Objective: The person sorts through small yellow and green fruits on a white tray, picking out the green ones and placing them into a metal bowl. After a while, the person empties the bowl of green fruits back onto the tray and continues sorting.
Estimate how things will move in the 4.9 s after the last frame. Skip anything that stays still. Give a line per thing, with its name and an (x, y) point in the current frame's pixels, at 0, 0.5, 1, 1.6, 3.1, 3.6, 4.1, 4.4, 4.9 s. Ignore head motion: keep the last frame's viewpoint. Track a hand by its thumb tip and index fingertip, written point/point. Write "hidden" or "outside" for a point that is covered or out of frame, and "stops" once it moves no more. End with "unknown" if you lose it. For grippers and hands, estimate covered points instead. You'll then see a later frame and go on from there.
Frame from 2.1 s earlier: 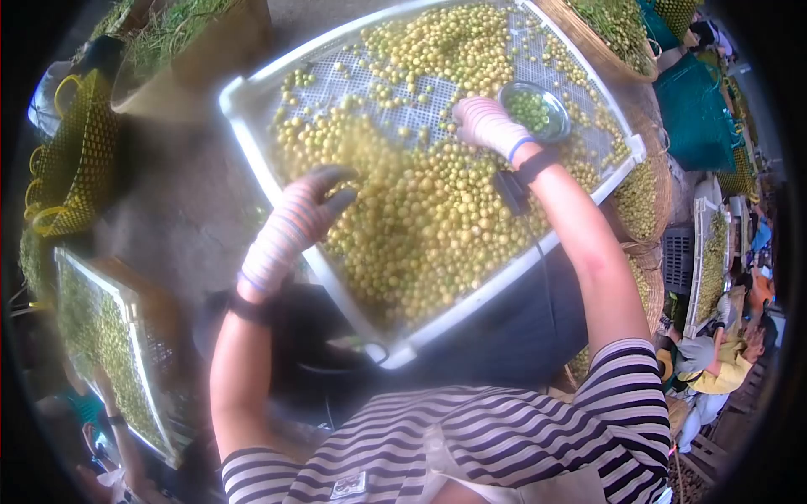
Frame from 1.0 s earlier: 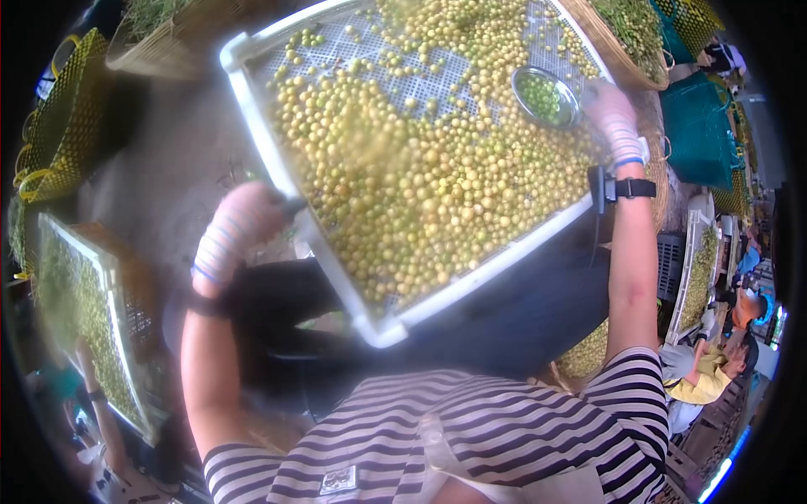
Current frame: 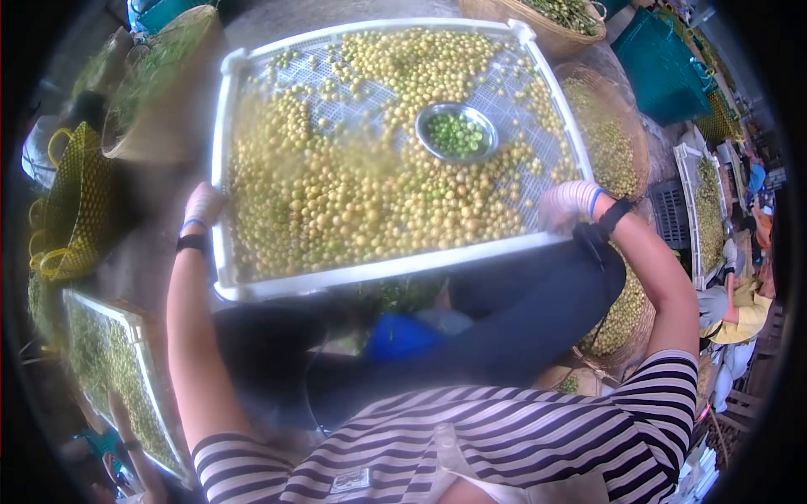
small metal bowl: (456, 132) (452, 141) (352, 134) (339, 128) stops
left hand: (223, 200)/(218, 199) (407, 286)/(409, 263) (380, 267)/(383, 264) (361, 264)/(365, 261) (414, 135)/(417, 110) (466, 234)/(472, 194) (435, 237)/(447, 209) (439, 235)/(449, 208) (439, 229)/(447, 203)
right hand: (552, 231)/(558, 226) (481, 143)/(483, 158) (385, 131)/(385, 150) (503, 159)/(488, 149) (532, 244)/(532, 237) (537, 172)/(529, 150) (536, 185)/(536, 179) (537, 176)/(542, 168) (446, 134)/(437, 97)

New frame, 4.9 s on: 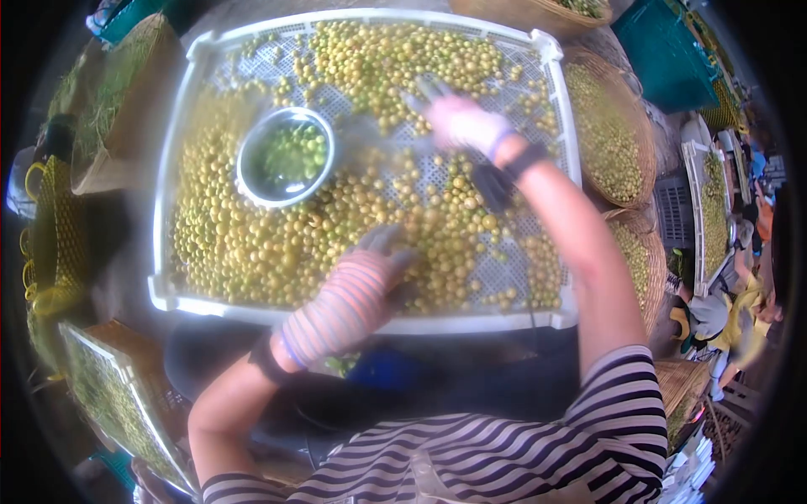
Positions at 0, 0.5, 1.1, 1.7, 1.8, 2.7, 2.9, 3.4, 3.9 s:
left hand: (407, 288)/(415, 255) (400, 290)/(407, 258) (403, 263)/(402, 245) (392, 233)/(394, 233) (392, 232)/(393, 232) (399, 238)/(401, 240) (399, 241)/(401, 242) (406, 253)/(404, 252) (314, 210)/(347, 212)
right hand: (420, 149)/(409, 101) (397, 113)/(380, 82) (361, 101)/(357, 93) (374, 87)/(369, 83) (370, 85)/(368, 79) (348, 93)/(341, 89) (354, 96)/(353, 90) (294, 172)/(284, 170) (329, 206)/(323, 195)

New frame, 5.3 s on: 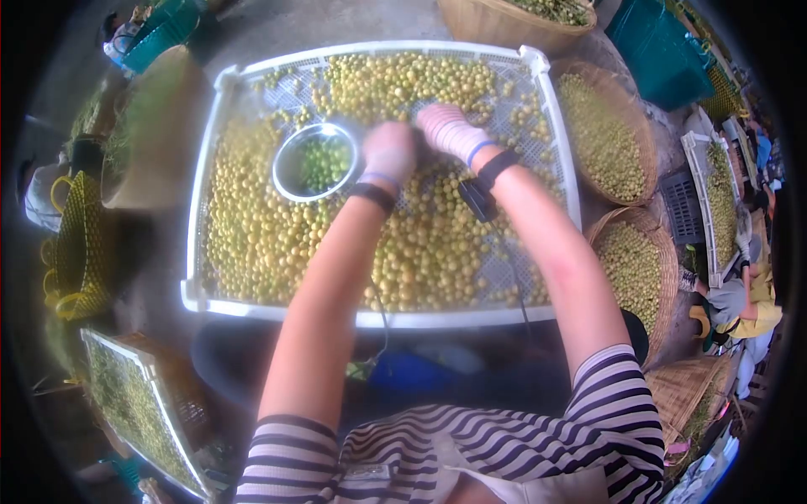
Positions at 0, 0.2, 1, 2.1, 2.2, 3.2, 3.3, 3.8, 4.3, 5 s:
left hand: (404, 146)/(405, 142) (402, 146)/(405, 142) (378, 218)/(391, 219) (367, 208)/(378, 200) (366, 208)/(377, 200) (383, 222)/(391, 217) (384, 223)/(392, 218) (394, 231)/(402, 229) (395, 243)/(405, 239) (404, 248)/(410, 245)
right hand: (431, 127)/(426, 127) (433, 129)/(427, 127) (399, 208)/(390, 197) (417, 91)/(409, 88) (413, 95)/(408, 93) (385, 96)/(381, 93) (385, 115)/(379, 111) (330, 133)/(331, 125) (443, 197)/(433, 167) (439, 153)/(443, 145)

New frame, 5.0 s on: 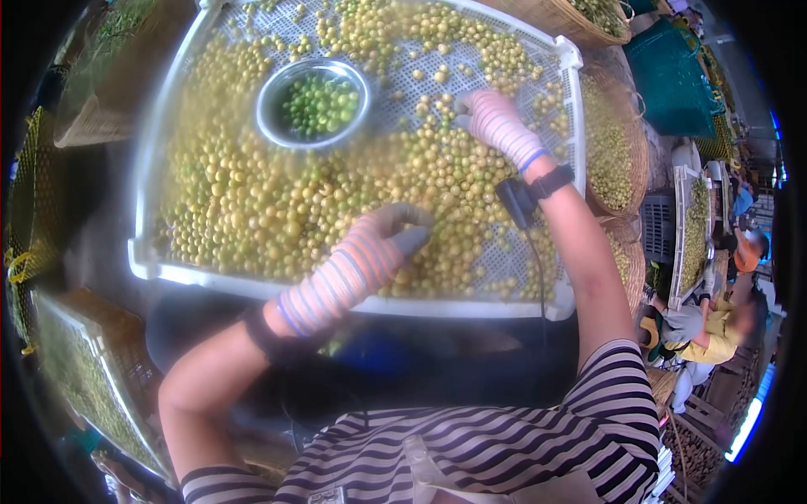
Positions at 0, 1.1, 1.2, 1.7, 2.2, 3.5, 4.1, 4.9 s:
left hand: (425, 233)/(426, 228) (431, 240)/(432, 234) (432, 242)/(433, 237) (433, 241)/(432, 237) (429, 241)/(430, 234) (434, 242)/(434, 238) stops
right hand: (458, 122)/(463, 114) (456, 89)/(455, 83) (473, 114)/(475, 106) (464, 106)/(468, 105) (447, 70)/(466, 37) (502, 117)/(503, 116) (515, 129)/(518, 126) (530, 177)/(533, 174)

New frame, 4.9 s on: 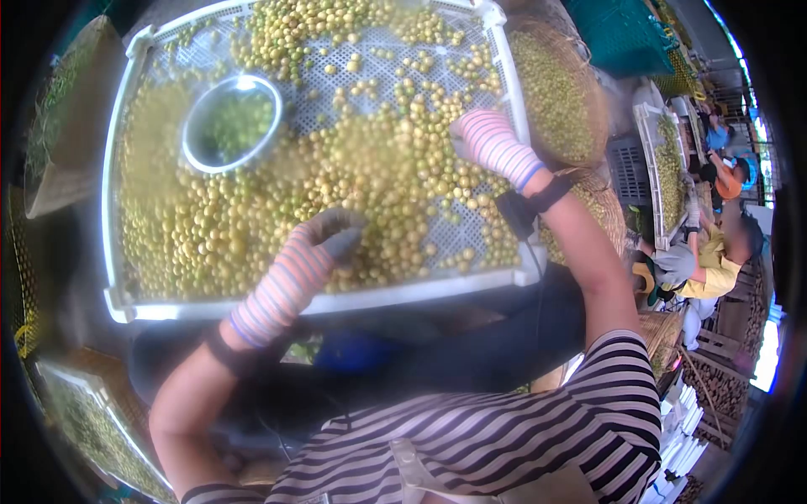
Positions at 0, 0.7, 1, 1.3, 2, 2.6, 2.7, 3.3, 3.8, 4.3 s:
left hand: (359, 233)/(365, 225) (362, 244)/(367, 239) (364, 247)/(369, 243) unknown
right hand: (464, 143)/(469, 140) (418, 93)/(417, 97) (485, 135)/(488, 134) (486, 132)/(489, 126) (489, 165)/(486, 163) (425, 225)/(419, 215) (409, 232)/(398, 216) (501, 145)/(501, 143) (509, 132)/(511, 132) (511, 145)/(510, 145)

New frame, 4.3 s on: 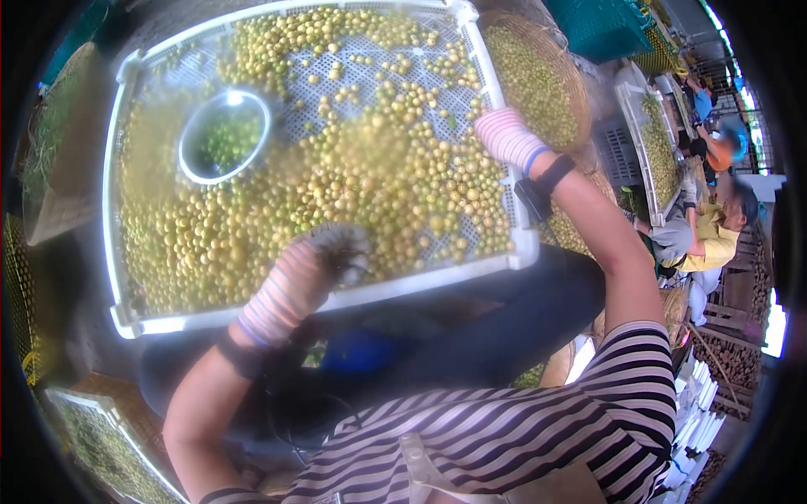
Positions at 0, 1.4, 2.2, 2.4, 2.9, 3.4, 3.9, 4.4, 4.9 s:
left hand: (341, 229)/(360, 235) (255, 148)/(253, 125) (270, 166)/(275, 147) (281, 171)/(282, 155) (299, 186)/(303, 175) (309, 186)/(312, 177) (296, 175)/(316, 177) (306, 185)/(328, 193) (300, 188)/(322, 194)
right hand: (493, 135)/(493, 135) (465, 130)/(471, 123) (458, 217)/(442, 201) (401, 64)/(401, 33) (402, 113)/(383, 102) (425, 38)/(423, 33) (369, 73)/(363, 69) (412, 105)/(411, 102) (460, 270)/(443, 270)

